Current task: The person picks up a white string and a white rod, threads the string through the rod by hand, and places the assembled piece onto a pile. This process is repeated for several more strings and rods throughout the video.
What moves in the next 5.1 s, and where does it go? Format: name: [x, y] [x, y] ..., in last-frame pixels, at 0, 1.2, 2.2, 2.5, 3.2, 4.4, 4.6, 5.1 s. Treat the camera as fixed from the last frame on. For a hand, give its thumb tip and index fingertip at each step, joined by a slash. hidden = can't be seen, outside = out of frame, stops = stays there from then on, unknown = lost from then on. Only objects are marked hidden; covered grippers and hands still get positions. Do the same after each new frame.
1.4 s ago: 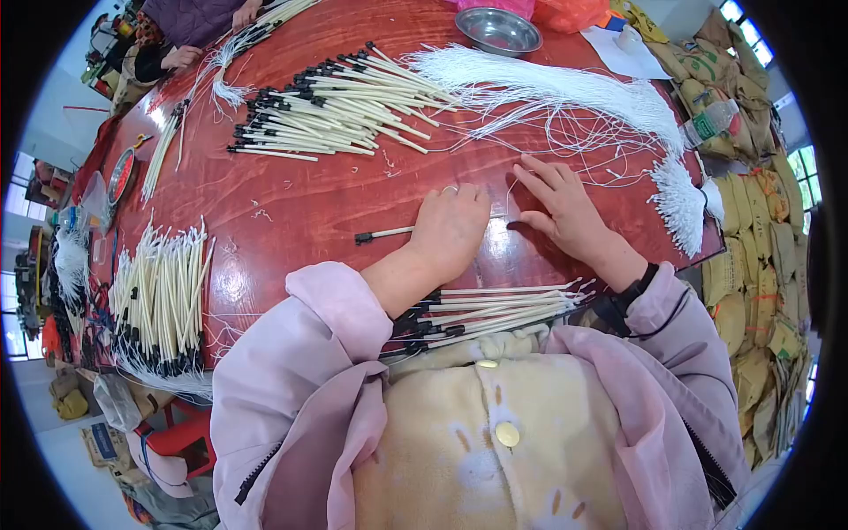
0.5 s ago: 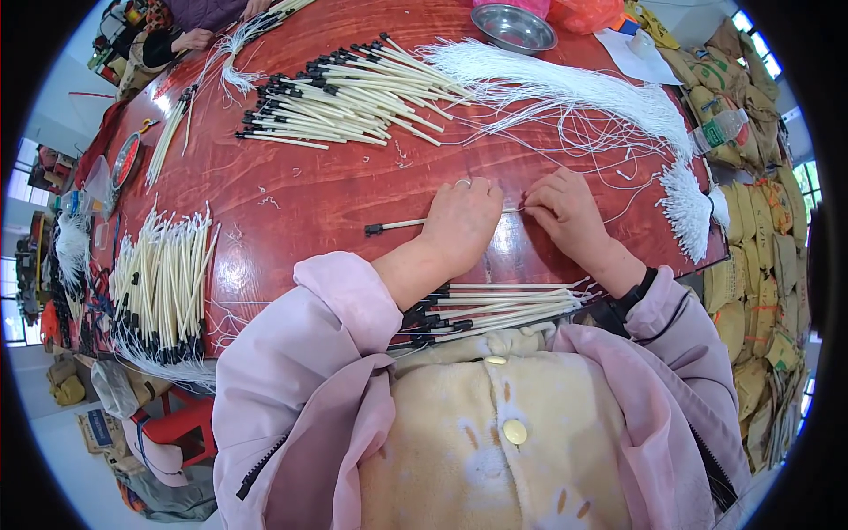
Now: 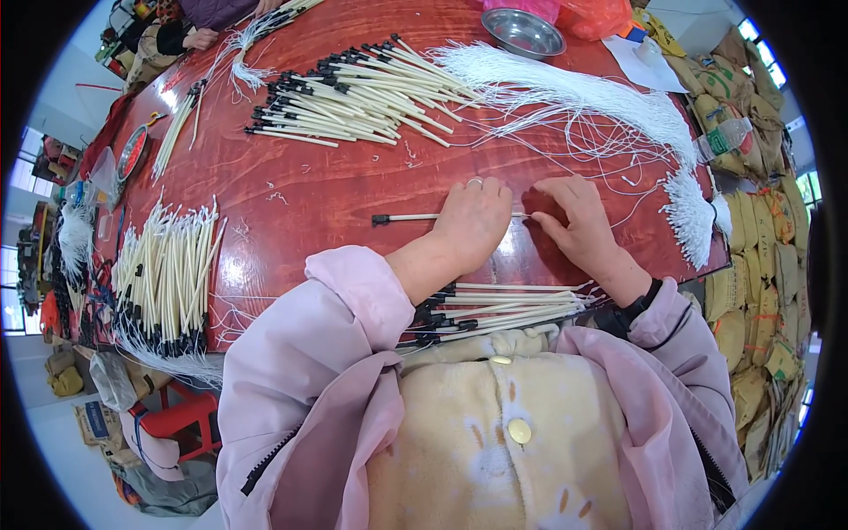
white rod with black tip: [441, 216] [437, 218] [440, 231] [455, 219] [490, 273] hidden hidden hidden
white string: [526, 216] [537, 221] [370, 239] [375, 222] [312, 299] hidden hidden hidden
white string: hidden hidden hidden hidden hidden [544, 158] [515, 173] [509, 206]
left hand: [489, 215]/[494, 203] [498, 219]/[497, 210] [507, 240]/[509, 225] [382, 194]/[370, 175] [179, 292]/[177, 291] [538, 195]/[540, 186] [534, 203]/[533, 195] [391, 223]/[385, 230]
right hand: [540, 214]/[539, 194] [542, 234]/[545, 224] [525, 244]/[525, 237] [535, 238]/[534, 236] [567, 270]/[567, 256] [568, 248]/[570, 212] [569, 250]/[571, 216] [552, 247]/[558, 202]

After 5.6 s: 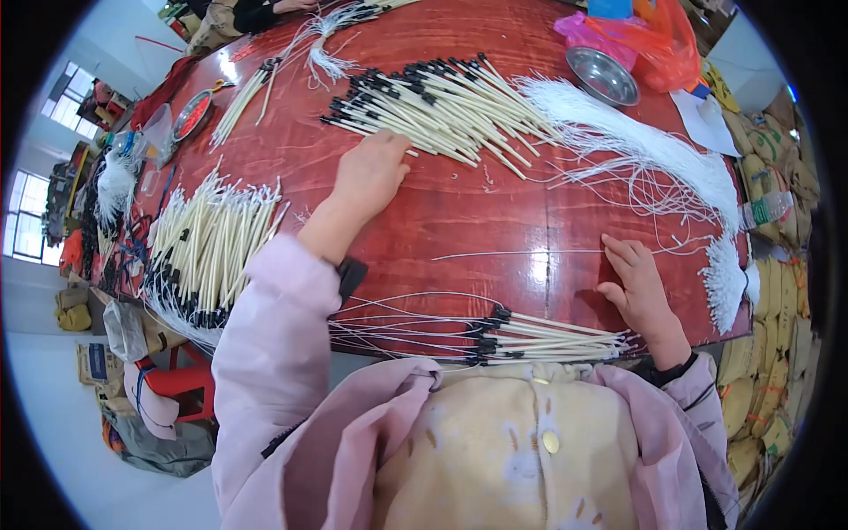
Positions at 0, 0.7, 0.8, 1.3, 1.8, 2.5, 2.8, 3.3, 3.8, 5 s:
white rod with black tip: [368, 135] [357, 194] [357, 194] [368, 193] [356, 268] [359, 263] [361, 262] [359, 265] [364, 259] [380, 256]
white string: [556, 252] [556, 252] [556, 252] [556, 252] [548, 247] [545, 239] [543, 232] [543, 236] [543, 229] [547, 227]
left hand: [407, 169]/[400, 156] [409, 161]/[406, 151] [404, 168]/[402, 157] [411, 189]/[408, 182] [404, 254]/[400, 249] [410, 247]/[406, 244] [412, 244]/[408, 239] [406, 245]/[404, 241] [412, 239]/[410, 234] [419, 240]/[451, 218]

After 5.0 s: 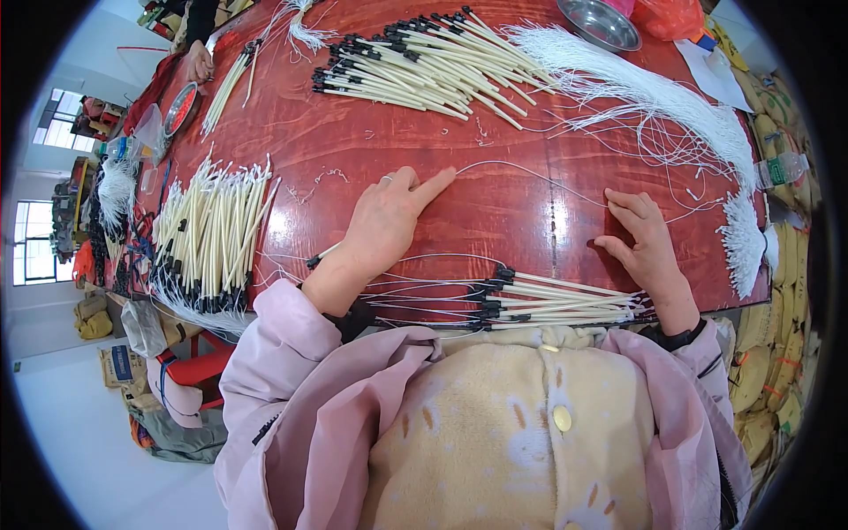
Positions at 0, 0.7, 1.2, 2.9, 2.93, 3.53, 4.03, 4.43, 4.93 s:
white rod with black tip: [374, 223] [375, 223] [376, 225] [517, 206] [526, 209] [568, 293] hidden hidden hidden
white string: [546, 179] [545, 182] [545, 192] [413, 196] [405, 195] hidden hidden hidden hidden
white string: hidden hidden hidden hidden hidden hidden [588, 157] [585, 155] [557, 200]
left hand: [412, 202]/[444, 176] [416, 203]/[442, 181] [418, 204]/[434, 184] [365, 193]/[358, 187] [332, 192]/[327, 186] [354, 212]/[347, 192] [543, 121]/[543, 114] [543, 137]/[541, 128] [415, 188]/[407, 187]
right hand: [604, 244]/[612, 207] [606, 242]/[613, 207] [603, 244]/[610, 205] [575, 210]/[581, 209] [586, 217]/[592, 216] [614, 237]/[621, 186] [603, 204]/[616, 154] [603, 204]/[617, 158] [608, 251]/[615, 206]

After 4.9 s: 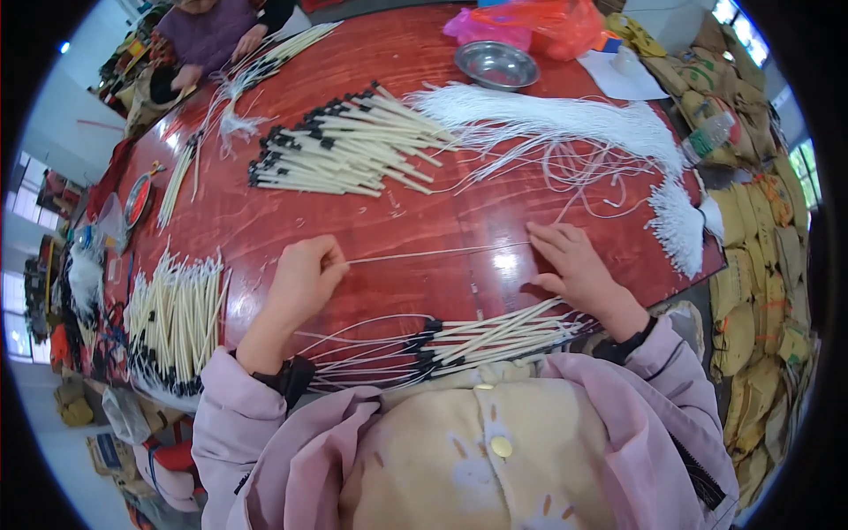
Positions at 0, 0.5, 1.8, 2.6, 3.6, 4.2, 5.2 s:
white rod with black tip: hidden hidden [249, 312] [263, 316] [270, 312] [334, 272] [302, 268]
white string: [477, 248] [458, 267] [466, 262] [460, 264] [463, 271] [517, 291] [481, 252]
left hand: [345, 265]/[338, 265] [316, 299]/[307, 300] [293, 282]/[292, 275] [305, 290]/[304, 284] [315, 290]/[314, 284] [410, 282]/[413, 271] [359, 264]/[352, 254]
right hand: [537, 281]/[534, 238] [541, 278]/[539, 238] [545, 265]/[541, 235] [546, 267]/[540, 235] [543, 267]/[540, 235] stops

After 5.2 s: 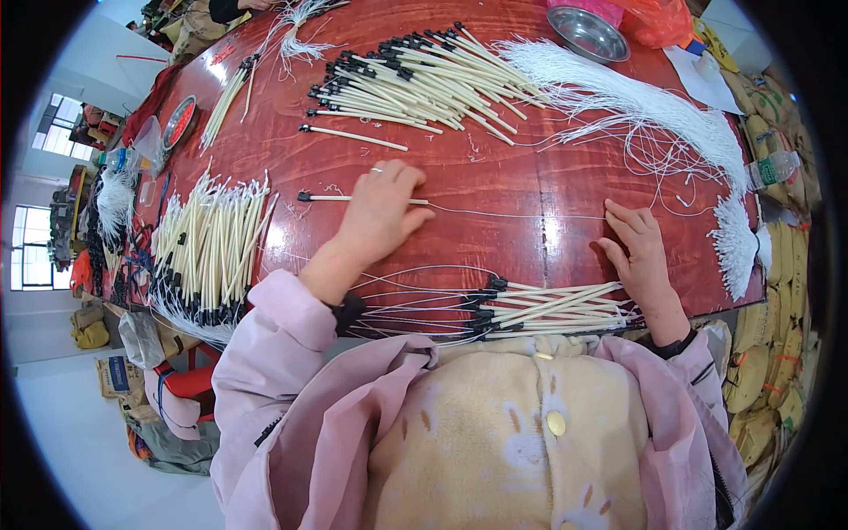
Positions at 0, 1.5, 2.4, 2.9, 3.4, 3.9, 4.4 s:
white rod with black tip: [363, 199] [516, 208] [510, 213] [498, 219] [545, 292] hidden hidden
white string: [550, 217] [590, 215] [587, 208] [622, 209] [359, 272] hidden hidden
left hand: [424, 204]/[420, 193] [505, 212]/[501, 202] [438, 209]/[436, 196] [455, 232]/[456, 226] [243, 267]/[238, 263] [542, 171]/[538, 155] [575, 139]/[571, 130]
right hand: [607, 243]/[611, 214] [590, 252]/[594, 203] [588, 238]/[591, 191] [554, 218]/[550, 204] [603, 286]/[609, 283] [589, 262]/[590, 224] [594, 261]/[597, 220]

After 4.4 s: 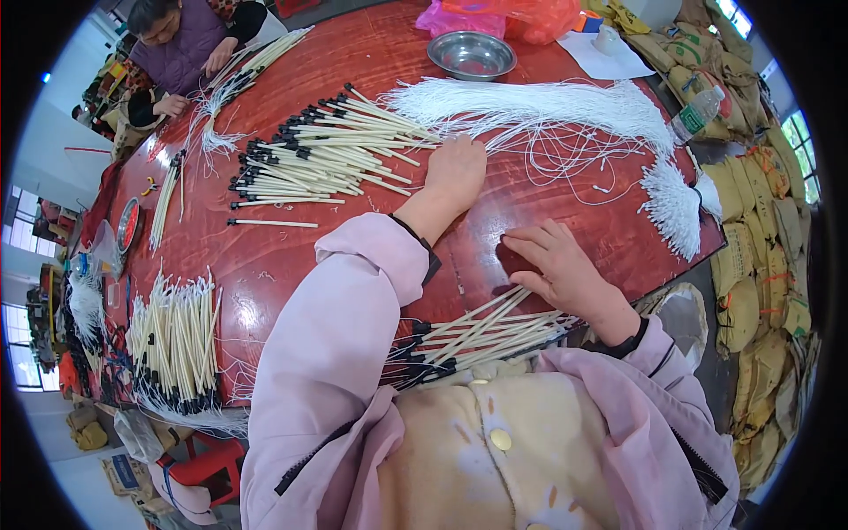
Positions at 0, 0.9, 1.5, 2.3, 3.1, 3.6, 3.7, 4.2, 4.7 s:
white rod with black tip: [273, 223] [273, 223] [273, 223] [272, 232] [276, 337] [280, 335] [282, 333] [378, 270] [384, 268]
white string: [493, 146] [481, 246] [473, 251] [461, 257] [452, 257] [452, 256] [454, 254] [515, 211] [527, 205]
left hand: [478, 166]/[473, 158] [372, 292]/[373, 287] [347, 295]/[344, 292] [301, 222]/[301, 210] [308, 314]/[305, 309] [312, 311]/[310, 306] [314, 310]/[312, 304] [433, 265]/[434, 253] [333, 293]/[321, 289]
right hand: [518, 281]/[511, 241] [520, 258]/[515, 214] [528, 281]/[514, 229] [532, 267]/[520, 230] [524, 274]/[517, 234] [520, 278]/[517, 234] [521, 276]/[517, 234] [476, 296]/[470, 238] [454, 251]/[450, 239]

